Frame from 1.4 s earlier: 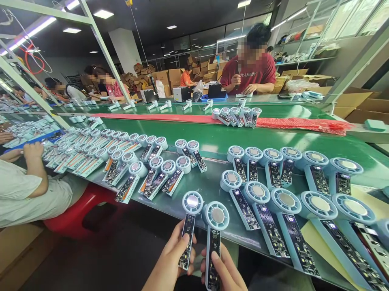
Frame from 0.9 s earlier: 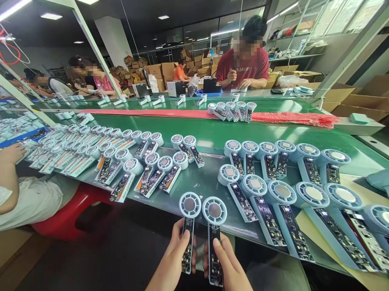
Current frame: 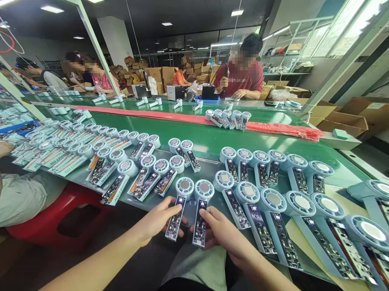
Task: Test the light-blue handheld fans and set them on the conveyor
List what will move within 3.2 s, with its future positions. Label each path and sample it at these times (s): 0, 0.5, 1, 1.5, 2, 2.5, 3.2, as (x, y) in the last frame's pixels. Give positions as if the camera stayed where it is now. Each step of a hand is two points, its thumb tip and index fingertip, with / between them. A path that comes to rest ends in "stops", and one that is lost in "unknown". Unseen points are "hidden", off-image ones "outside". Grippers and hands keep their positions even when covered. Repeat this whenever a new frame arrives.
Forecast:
light-blue handheld fan: (179, 205) (184, 193) (185, 184) stops
light-blue handheld fan: (202, 209) (201, 194) (199, 187) stops
light-blue handheld fan: (279, 222) (279, 222) (279, 222) (279, 222) (279, 222) (279, 222) (275, 214)
left hand: (182, 203)/(182, 204) (186, 192)/(185, 194) (185, 186)/(181, 181) (251, 257)/(245, 236) (269, 254)/(272, 242) (267, 227)/(286, 227) (255, 220)/(270, 220)
right hand: (201, 208)/(201, 218) (199, 194)/(200, 201) (198, 192)/(201, 198) (286, 235)/(283, 229) (323, 239)/(309, 231) outside (285, 188)/(283, 188)

